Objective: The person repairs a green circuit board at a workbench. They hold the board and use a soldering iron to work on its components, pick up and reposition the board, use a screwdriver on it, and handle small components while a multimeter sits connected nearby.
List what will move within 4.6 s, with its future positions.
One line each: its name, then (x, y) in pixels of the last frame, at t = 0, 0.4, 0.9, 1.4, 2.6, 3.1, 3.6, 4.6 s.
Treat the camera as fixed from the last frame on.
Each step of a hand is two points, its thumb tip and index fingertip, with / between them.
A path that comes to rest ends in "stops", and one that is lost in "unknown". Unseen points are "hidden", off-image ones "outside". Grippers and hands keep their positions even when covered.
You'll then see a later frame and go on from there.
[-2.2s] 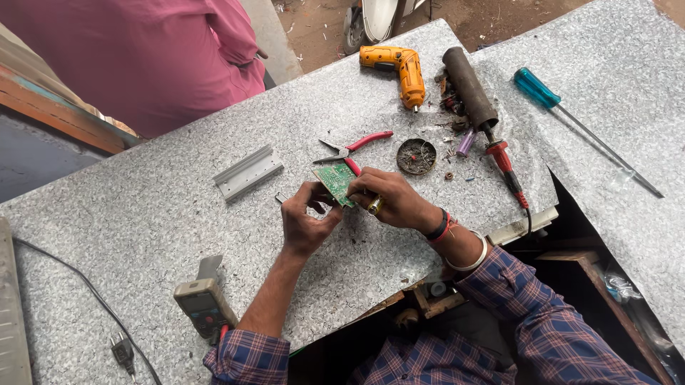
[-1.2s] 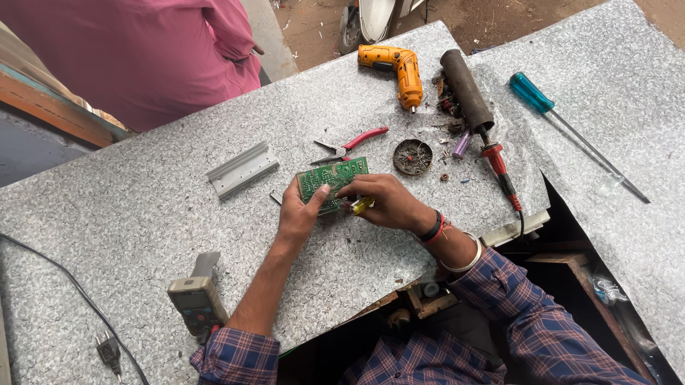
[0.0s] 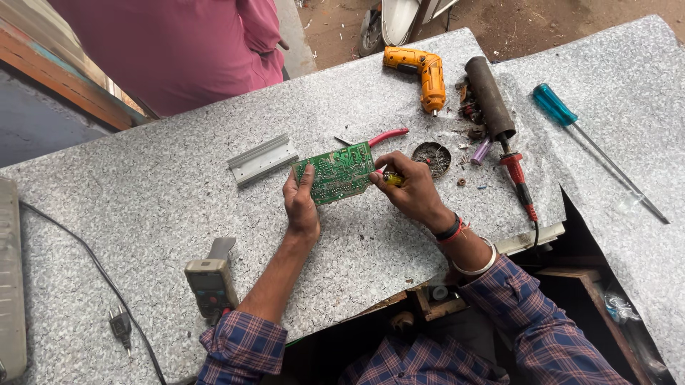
green circuit board: (335, 173) (347, 180) (353, 176) (357, 168) (365, 161) (377, 169) (370, 169) (364, 176)
small yellow-handled screwdriver: (392, 178) (390, 174) (395, 167) (398, 161) (408, 156) (404, 162) (396, 163) (396, 184)
left hand: (308, 167)/(315, 165) (323, 170)/(327, 167) (431, 384)/(410, 369) (426, 204)/(389, 179) (345, 153)/(332, 137) (400, 200)/(372, 137) (394, 190)/(362, 137) (381, 188)/(368, 136)
right hand: (371, 177)/(375, 168) (372, 178)/(371, 172) (375, 172)/(381, 180) (380, 164)/(392, 177) (389, 156)/(388, 164) (386, 165)/(382, 167) (384, 167)/(379, 162) (374, 191)/(372, 172)

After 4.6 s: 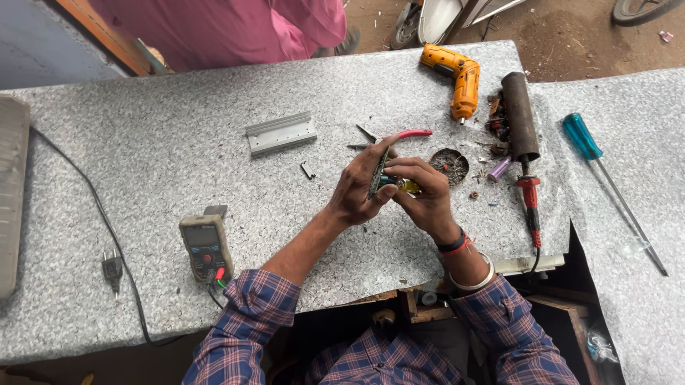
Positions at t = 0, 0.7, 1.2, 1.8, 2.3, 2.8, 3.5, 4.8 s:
small yellow-handled screwdriver: (409, 186) (408, 191) (411, 192) (407, 197) (411, 202) (412, 203) (410, 204) (401, 194)
left hand: (396, 187)/(393, 133) (391, 187)/(396, 138) (395, 195)/(396, 135) (397, 196)/(395, 147) (399, 196)/(400, 152) (403, 197)/(402, 152) (402, 198)/(397, 152) (403, 192)/(389, 142)
right hand: (386, 189)/(388, 170) (385, 188)/(390, 172) (386, 186)/(392, 171) (382, 188)/(390, 173) (390, 187)/(397, 174) (396, 187)/(401, 173) (389, 185)/(396, 173) (394, 188)/(388, 166)

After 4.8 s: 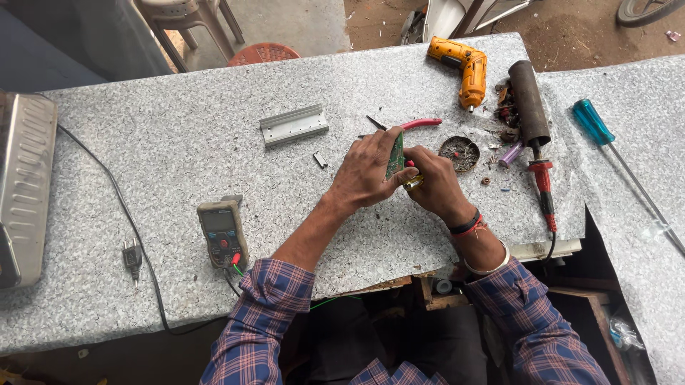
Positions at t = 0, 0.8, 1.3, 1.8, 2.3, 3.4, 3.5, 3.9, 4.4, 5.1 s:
green circuit board: (395, 157) (367, 183) (380, 176) (402, 192) (402, 203) (398, 199) (390, 192) (374, 189) (378, 198) (375, 205)
small yellow-handled screwdriver: (413, 181) (407, 187) (427, 171) (426, 173) (420, 177) (419, 170) (414, 167) (414, 159) (410, 178) (404, 183)
left hand: (416, 176)/(400, 131) (389, 171)/(378, 157) (387, 154)/(388, 148) (407, 175)/(400, 163) (406, 171)/(393, 174) (405, 167)/(406, 163) (400, 165)/(393, 161) (385, 165)/(384, 164) (383, 173)/(377, 167) (376, 177)/(370, 177)
right hand: (406, 175)/(400, 152) (400, 184)/(391, 164) (404, 156)/(405, 150) (408, 156)/(412, 155) (404, 162)/(406, 161) (410, 168)/(411, 157) (408, 164)/(410, 158) (396, 151)/(400, 148) (396, 168)/(398, 165) (388, 175)/(392, 170)

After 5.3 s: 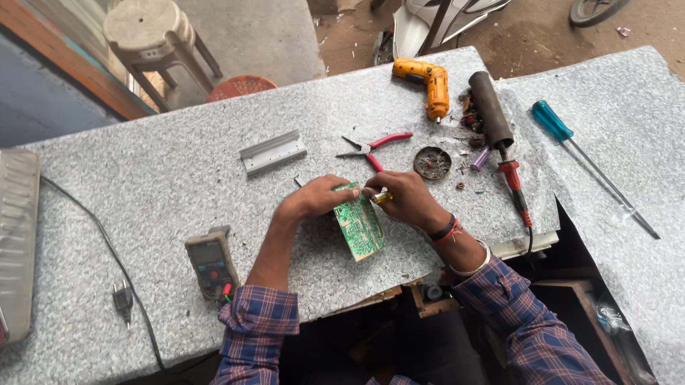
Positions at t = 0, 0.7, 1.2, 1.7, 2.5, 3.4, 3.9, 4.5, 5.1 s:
left hand: (357, 193)/(353, 197) (357, 189)/(350, 198) (353, 180)/(350, 199) (356, 191)/(354, 201) (358, 206)/(359, 205) (360, 205)/(359, 203) (366, 189)/(359, 196) stops
right hand: (366, 192)/(369, 187) (363, 197)/(368, 191) (361, 197)/(365, 185) (364, 196)/(366, 184) (385, 194)/(362, 183) (387, 193)/(363, 181) (380, 187)/(366, 176) stops

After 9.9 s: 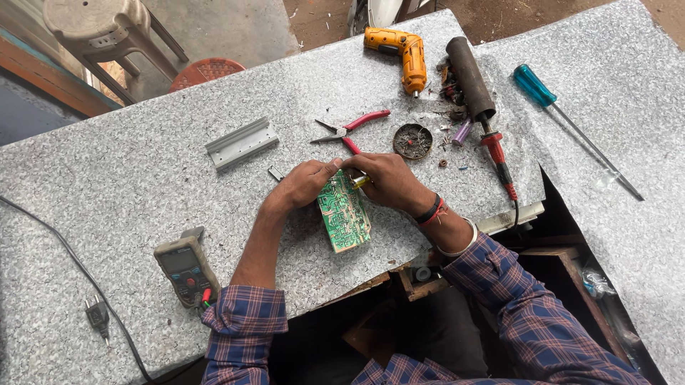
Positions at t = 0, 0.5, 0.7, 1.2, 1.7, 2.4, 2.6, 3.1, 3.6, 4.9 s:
green circuit board: (344, 212) (344, 210) (343, 210) (337, 216) (314, 212) (329, 212) (336, 212) (342, 210) stops
small yellow-handled screwdriver: (361, 181) (362, 181) (360, 181) (351, 184) (330, 182) (344, 181) (350, 181) (357, 177) stops
left hand: (339, 162)/(337, 181) (338, 160)/(339, 178) (338, 159)/(338, 179) (327, 164)/(323, 180) (300, 164)/(295, 190) (317, 162)/(310, 186) (327, 165)/(320, 183) (336, 167)/(335, 178) (338, 167)/(341, 173) (341, 166)/(341, 175)
right hand: (357, 178)/(344, 165) (357, 178)/(345, 166) (356, 178)/(345, 166) (355, 184)/(345, 170) (337, 184)/(334, 172) (350, 183)/(341, 167) (352, 180)/(345, 166) (355, 177)/(346, 163) stops

